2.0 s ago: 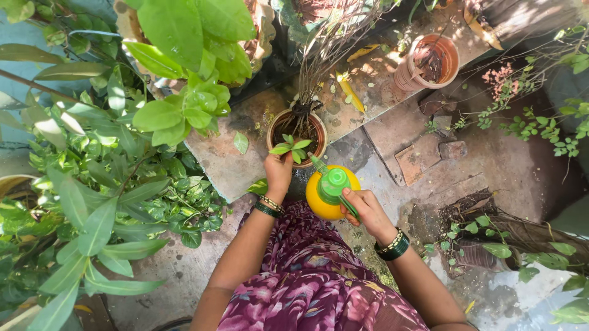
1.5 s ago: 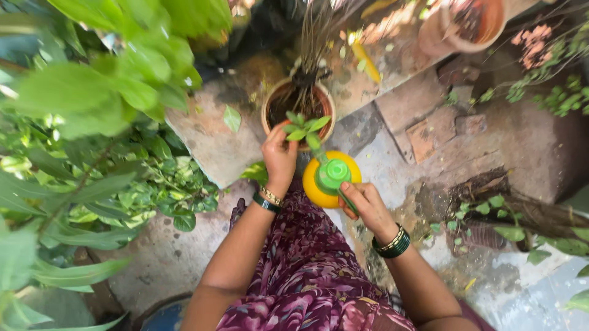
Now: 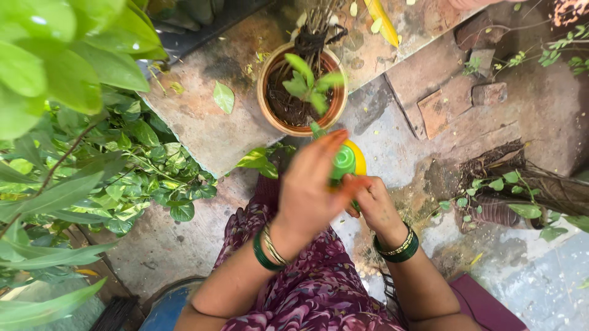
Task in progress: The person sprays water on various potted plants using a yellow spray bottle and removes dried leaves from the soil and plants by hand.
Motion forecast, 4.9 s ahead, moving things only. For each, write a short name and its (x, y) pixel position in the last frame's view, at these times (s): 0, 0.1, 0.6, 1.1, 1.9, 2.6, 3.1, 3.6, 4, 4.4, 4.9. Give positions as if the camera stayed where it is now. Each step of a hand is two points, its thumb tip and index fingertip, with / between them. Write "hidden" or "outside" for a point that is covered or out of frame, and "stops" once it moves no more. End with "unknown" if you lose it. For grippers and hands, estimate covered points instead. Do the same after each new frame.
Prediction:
yellow spray bottle with green pump top: (343, 165) (325, 162) (328, 161) (331, 156) (332, 158) (337, 162) (343, 161) (351, 161) (354, 158) (365, 166) (367, 157)
left hand: (351, 164)/(338, 142) (370, 181)/(354, 137) (372, 160)/(380, 134) (369, 155)/(370, 133) (382, 161)/(389, 145) (376, 164)/(384, 148) (396, 161)/(398, 133) (397, 162)/(397, 144) (412, 160)/(411, 141) (404, 157)/(407, 140) (408, 170)/(417, 152)
right hand: (350, 177)/(346, 202) (351, 179)/(345, 201) (350, 180)/(340, 178) (358, 170)/(352, 195) (362, 173)/(354, 196) (364, 173)/(355, 196) (367, 172)/(354, 193) (371, 171)/(363, 190) (371, 168)/(361, 189) (371, 165)/(361, 184) (374, 171)/(363, 188)

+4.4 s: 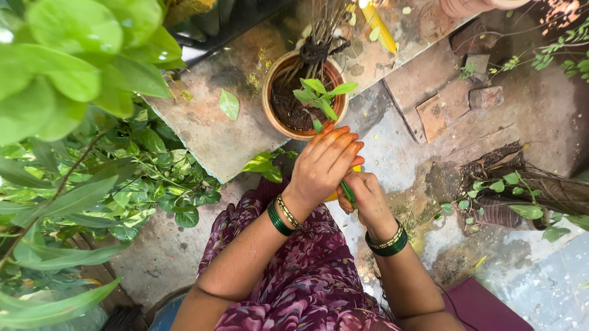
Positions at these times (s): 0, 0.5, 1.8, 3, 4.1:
left hand: (361, 159)/(359, 143) (366, 169)/(367, 151) (364, 171)/(360, 162) (345, 158)/(343, 148) (349, 172)/(344, 164)
right hand: (348, 173)/(342, 192) (351, 178)/(344, 196) (343, 182)/(340, 204) (337, 175)/(335, 194) (338, 184)/(337, 204)

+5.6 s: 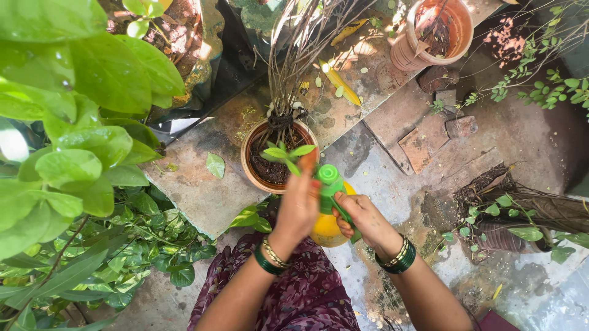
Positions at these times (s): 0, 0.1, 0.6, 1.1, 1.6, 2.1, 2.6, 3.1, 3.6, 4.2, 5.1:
yellow spray bottle with green pump top: (329, 207) (335, 206) (367, 168) (416, 106) (437, 89) (439, 76) (442, 68) (482, 34) (486, 19) (483, 50) (472, 69)
left hand: (318, 184)/(319, 154) (302, 174)/(304, 152) (312, 137)/(311, 133) (353, 89)/(337, 69) (370, 82)/(340, 57) (363, 91)/(346, 51) (365, 71)/(363, 66) (363, 70)/(364, 65) (370, 63)/(368, 56) (387, 56)/(389, 46) (400, 66)/(396, 36)
right hand: (339, 194)/(338, 217) (345, 194)/(344, 216) (372, 156)/(374, 179) (410, 96)/(417, 121) (428, 80)/(441, 104) (430, 74)/(448, 95) (437, 67)/(460, 92) (493, 37)/(524, 65) (492, 21)/(536, 49) (491, 52)/(518, 84) (486, 60)/(487, 97)

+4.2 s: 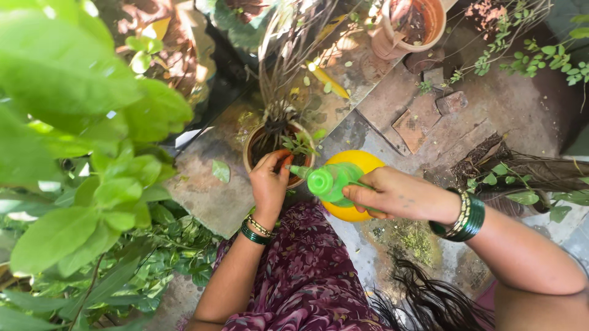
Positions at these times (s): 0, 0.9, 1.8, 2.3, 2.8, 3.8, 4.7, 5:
yellow spray bottle with green pump top: (346, 185) (342, 198) (371, 209) (381, 195) (381, 194) (379, 196) (380, 208) (370, 212)
left hand: (287, 162)/(287, 153) (295, 176)/(283, 157) (308, 164)/(299, 146) (321, 162)/(307, 149) (319, 164)/(304, 148) (331, 159)/(319, 145) (338, 193)/(336, 172) (329, 191)/(325, 176)
right hand: (348, 192)/(377, 215) (349, 193)/(359, 219) (376, 195)/(389, 215) (386, 187)/(401, 208) (392, 185)/(404, 207) (387, 185)/(398, 205) (388, 208)/(395, 228) (377, 215)/(385, 233)

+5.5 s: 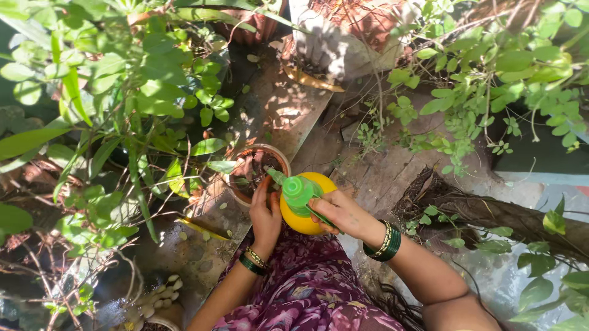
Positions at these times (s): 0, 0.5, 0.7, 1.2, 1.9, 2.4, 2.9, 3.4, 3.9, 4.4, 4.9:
yellow spray bottle with green pump top: (306, 200) (319, 190) (322, 189) (368, 175) (376, 184) (384, 190) (363, 202) (415, 200) (440, 197) (434, 207) (439, 205)
left hand: (274, 193)/(269, 176) (283, 169)/(272, 154) (287, 164)/(280, 145) (312, 144)/(311, 128) (338, 126)/(329, 117) (347, 157)/(341, 142) (338, 156)/(330, 142) (344, 155)/(335, 140) (400, 199)/(388, 168) (390, 205)/(383, 181) (391, 206)/(386, 179)
right hand: (311, 200)/(319, 223) (328, 190)/(334, 212) (335, 191)/(340, 213) (394, 173)/(386, 196) (409, 187)/(395, 206) (417, 193)/(403, 212) (407, 199)/(390, 217) (451, 215)/(431, 228) (484, 217)/(458, 227) (481, 235)/(453, 243) (482, 245)/(448, 252)

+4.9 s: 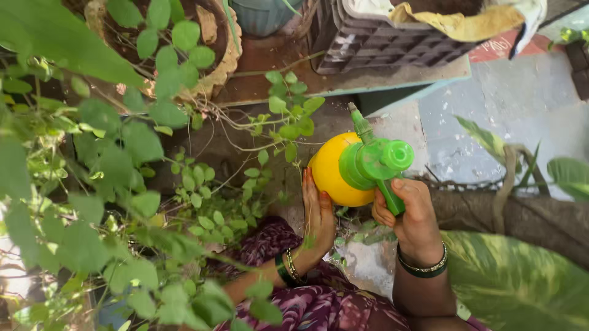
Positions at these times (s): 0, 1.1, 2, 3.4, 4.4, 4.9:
yellow spray bottle with green pump top: (353, 166) (279, 206) (252, 192) (245, 199) (256, 178) (260, 176)
left hand: (323, 194)/(307, 171) (154, 239)/(135, 230) (208, 234)/(201, 221) (217, 205)/(207, 178) (162, 171)/(163, 162) (189, 150)/(188, 142)
right hand: (399, 181)/(383, 203) (308, 204)/(310, 227) (263, 174)/(275, 202) (258, 194)/(277, 216) (258, 156)/(279, 179) (256, 150)/(277, 171)

